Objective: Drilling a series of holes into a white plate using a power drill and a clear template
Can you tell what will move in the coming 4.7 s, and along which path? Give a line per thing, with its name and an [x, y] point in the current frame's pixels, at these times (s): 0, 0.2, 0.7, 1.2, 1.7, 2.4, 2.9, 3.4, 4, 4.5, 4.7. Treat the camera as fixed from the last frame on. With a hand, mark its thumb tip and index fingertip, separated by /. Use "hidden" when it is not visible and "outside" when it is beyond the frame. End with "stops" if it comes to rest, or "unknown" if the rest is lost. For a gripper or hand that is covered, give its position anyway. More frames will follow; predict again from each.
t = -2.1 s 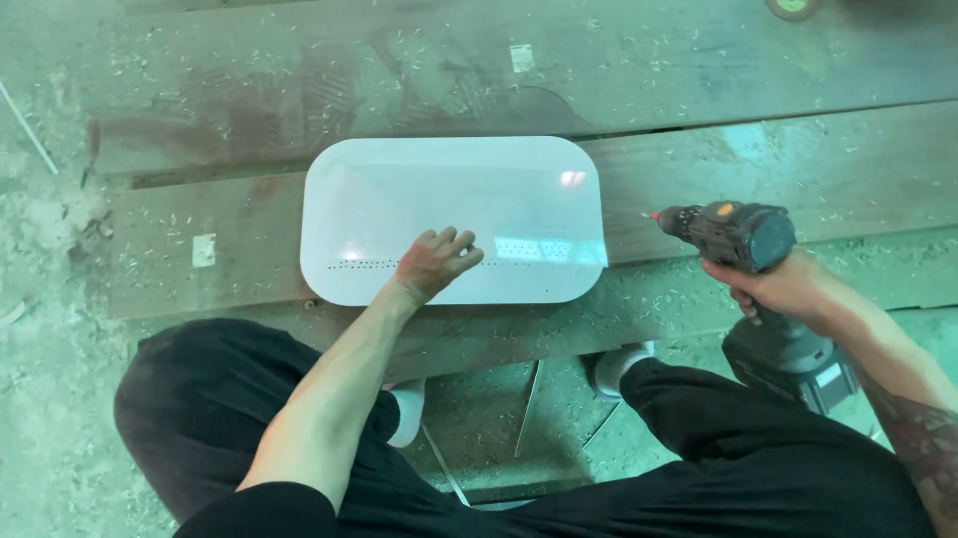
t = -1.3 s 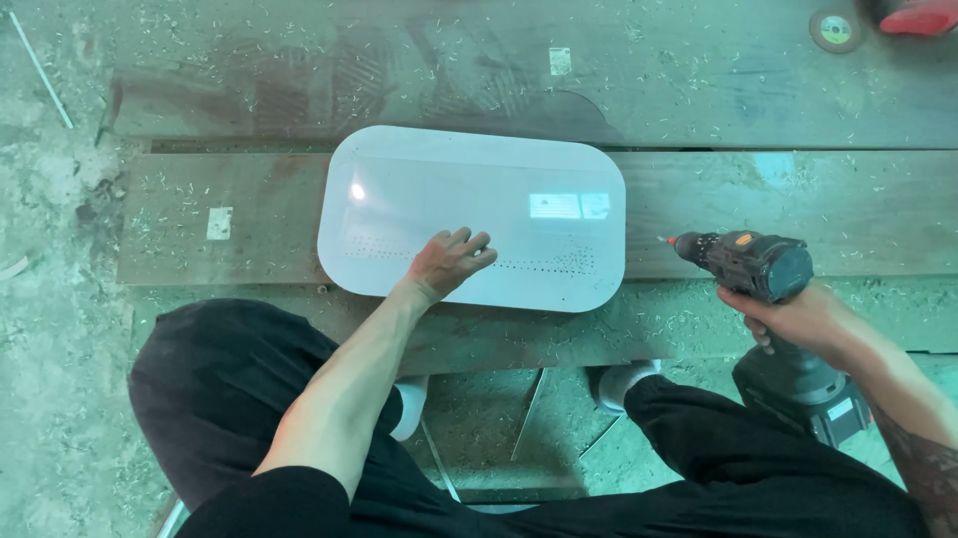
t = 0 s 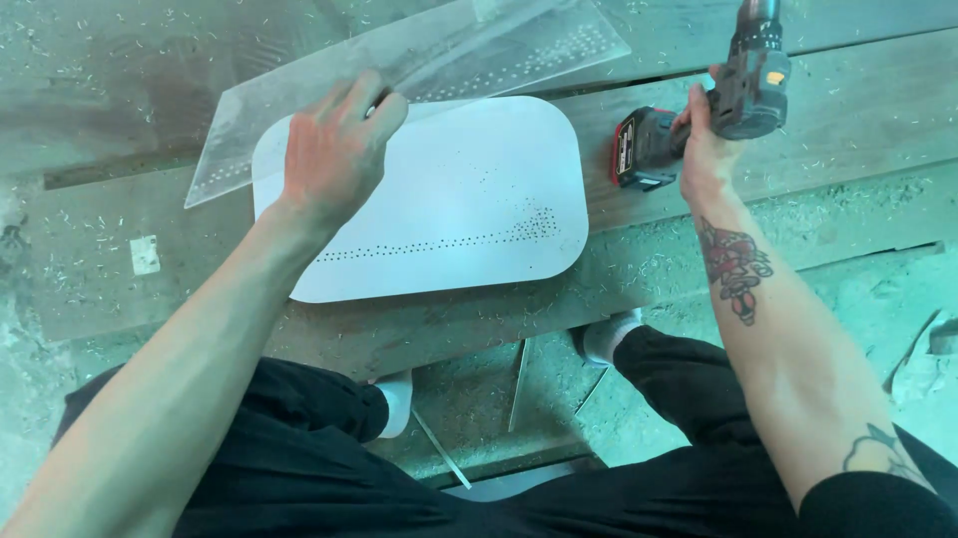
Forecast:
cordless power drill: [713, 112] [680, 112] [689, 140] stops
clear plastic hole template: [407, 93] [403, 93] [361, 73] [191, 121] [307, 94] [420, 232] [434, 249] [436, 252] [439, 252] stops
white rounded rectangular plate: [421, 199] [421, 199] [421, 199] [450, 198] [431, 213] [431, 241] stops
left hand: [383, 112]/[388, 112] [384, 117]/[386, 115] [352, 84]/[367, 65] [276, 61]/outside [345, 79]/[363, 44] [438, 247]/[443, 265] [445, 275]/[447, 290] [445, 285]/[448, 294] [452, 314]/[447, 283] [459, 306]/[465, 276] [486, 331]/[480, 275]
right hand: [695, 92]/[716, 70] [657, 100]/[675, 74] [488, 280]/[487, 295] [522, 194]/[513, 213] [502, 232]/[494, 250] [472, 321]/[476, 358] [616, 254]/[603, 269] [580, 275]/[589, 259] [590, 268]/[578, 256] [590, 260]/[581, 244] [598, 251]/[584, 238]

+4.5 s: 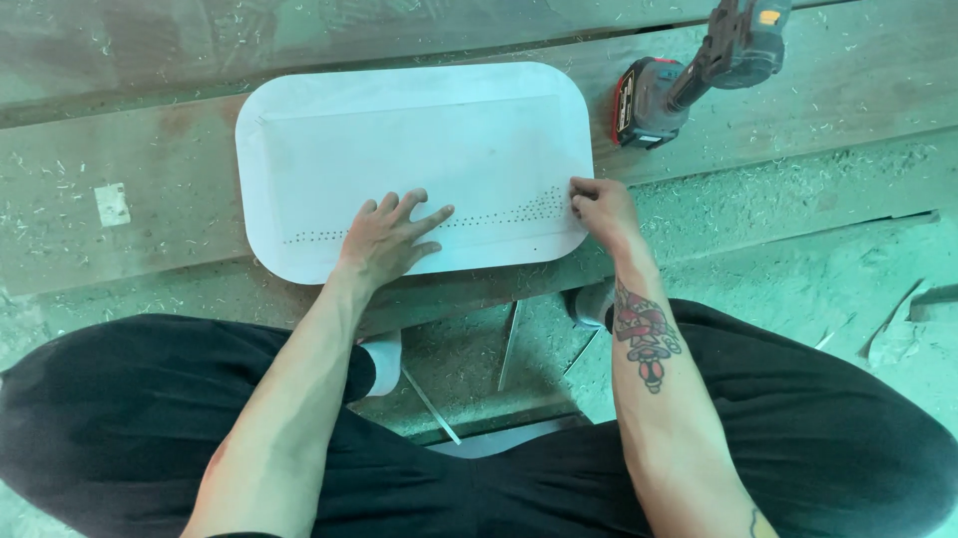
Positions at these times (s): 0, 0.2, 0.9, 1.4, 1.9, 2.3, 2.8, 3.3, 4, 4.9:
cordless power drill: [707, 67] [707, 67] [691, 46] [619, 148] [614, 173] [618, 180] [603, 177] [587, 173] [578, 194] [556, 196]
clear plastic hole template: [419, 181] [418, 176] [395, 168] stops
left hand: [438, 244]/[445, 212] [465, 272]/[461, 211] [491, 234]/[478, 216] [507, 207]/[498, 203] [507, 212]/[510, 180] [510, 213]/[514, 183] [512, 213]/[515, 184] [511, 221]/[515, 184] [506, 229]/[513, 186] [506, 228]/[515, 182]
right hand: [577, 201]/[569, 183] [588, 191]/[574, 177] [679, 30]/outside [585, 166]/[614, 189] [589, 191]/[619, 210] [594, 195]/[613, 206] [580, 193]/[601, 205] [565, 199]/[588, 212] [567, 223]/[553, 200] [549, 224]/[561, 222]

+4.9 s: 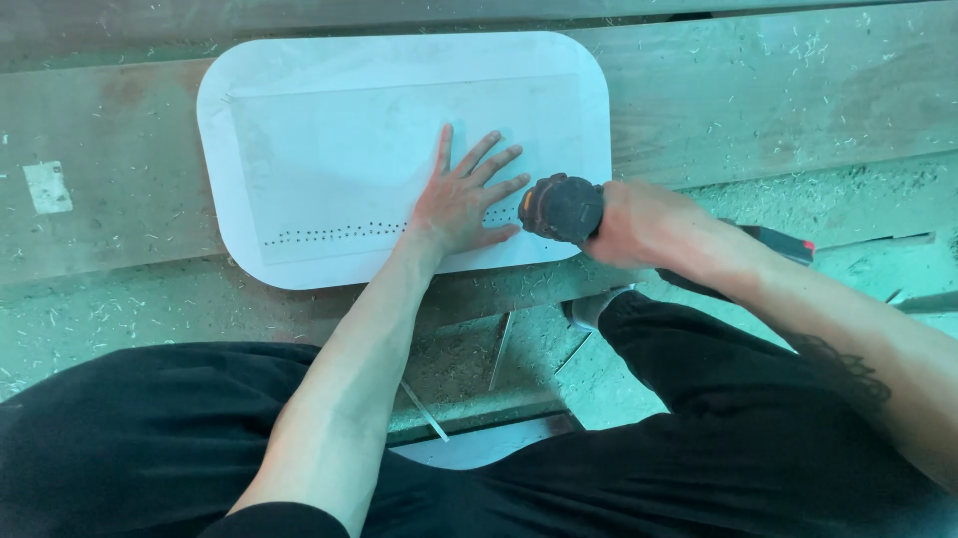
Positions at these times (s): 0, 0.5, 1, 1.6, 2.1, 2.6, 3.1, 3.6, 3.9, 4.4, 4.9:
cordless power drill: [611, 227] [611, 220] [617, 219] [612, 225] [612, 231] [659, 216] [669, 219] [665, 218] [659, 219] [649, 217] [642, 217]
right hand: [580, 242]/[590, 237] [583, 238]/[593, 233] [588, 228]/[599, 220] [554, 236]/[573, 223] [546, 246]/[567, 225] [581, 218]/[624, 236] [618, 210]/[638, 231] [604, 212]/[630, 226] [607, 214]/[628, 230] [600, 214]/[621, 233] [613, 231]/[605, 206]

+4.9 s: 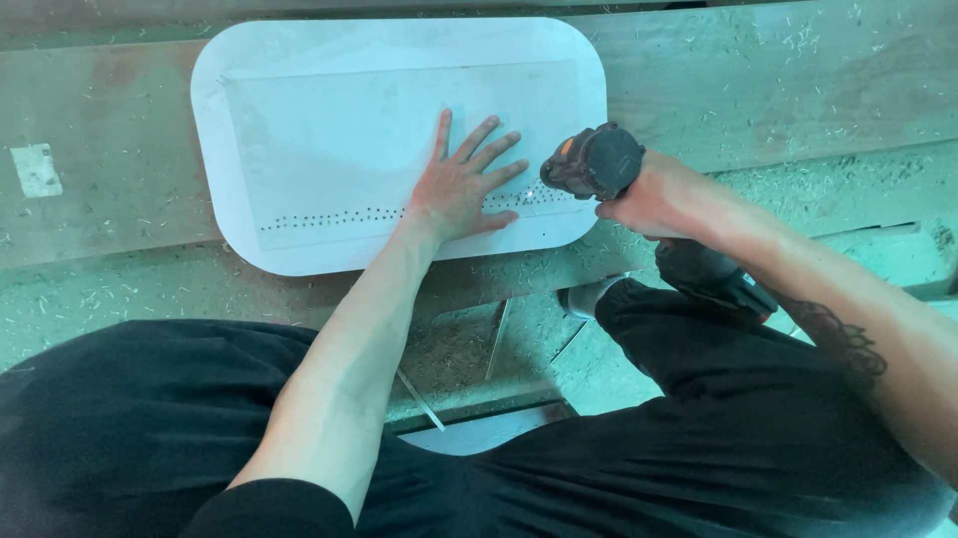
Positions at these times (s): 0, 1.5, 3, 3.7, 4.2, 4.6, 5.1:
cordless power drill: [641, 200] [648, 203] [664, 208] [663, 210] [648, 205] stops
right hand: [612, 214]/[603, 190] [606, 206]/[583, 173] [607, 202]/[642, 228] [594, 213]/[621, 236] [582, 205]/[610, 227] [585, 206]/[616, 226] [580, 194]/[614, 214]

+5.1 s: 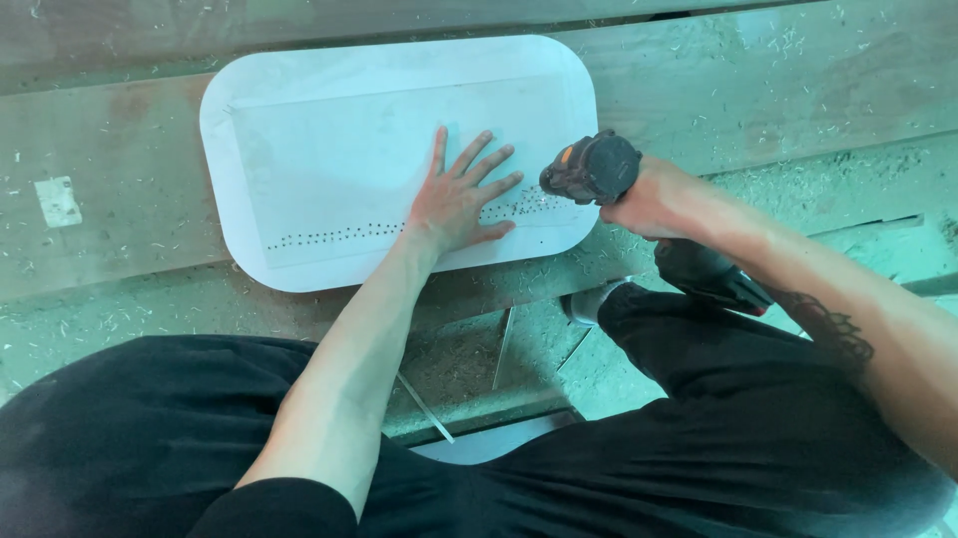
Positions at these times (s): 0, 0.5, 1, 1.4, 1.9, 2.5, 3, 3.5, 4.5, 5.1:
cordless power drill: [638, 202] [643, 201] [643, 203] [672, 200] [665, 207] [658, 208] [654, 207] stops
right hand: [569, 198]/[603, 216] [567, 200]/[600, 206] [597, 212]/[577, 170] [616, 193]/[632, 206] [612, 201]/[631, 216] [602, 203]/[632, 224] [595, 210]/[632, 238] [577, 189]/[605, 204] [580, 191]/[607, 205] [598, 204]/[574, 172]

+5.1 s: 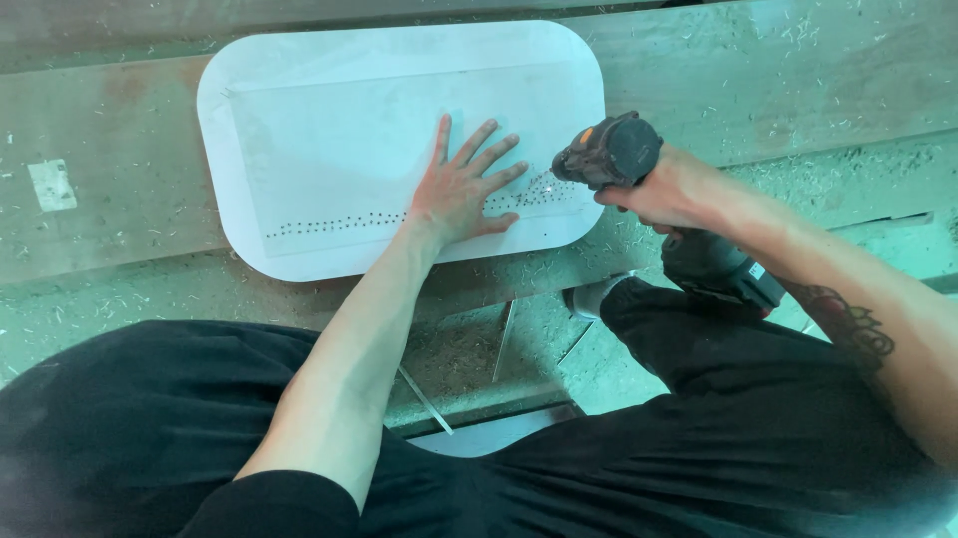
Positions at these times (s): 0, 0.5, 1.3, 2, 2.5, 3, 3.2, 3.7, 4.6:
cordless power drill: [659, 194] [666, 196] [675, 193] [681, 200] [673, 203] stops
left hand: [514, 216]/[526, 165] [513, 216]/[526, 164] [495, 150]/[515, 127] [544, 188]/[540, 168] [535, 181]/[530, 152] [537, 188]/[531, 154] stops
right hand: [606, 197]/[582, 164] [588, 182]/[629, 204] [623, 184]/[642, 203] [614, 196]/[659, 227] [615, 201]/[649, 228] [607, 197]/[637, 223] [609, 202]/[642, 229] [631, 212]/[618, 188] [624, 208]/[605, 177]

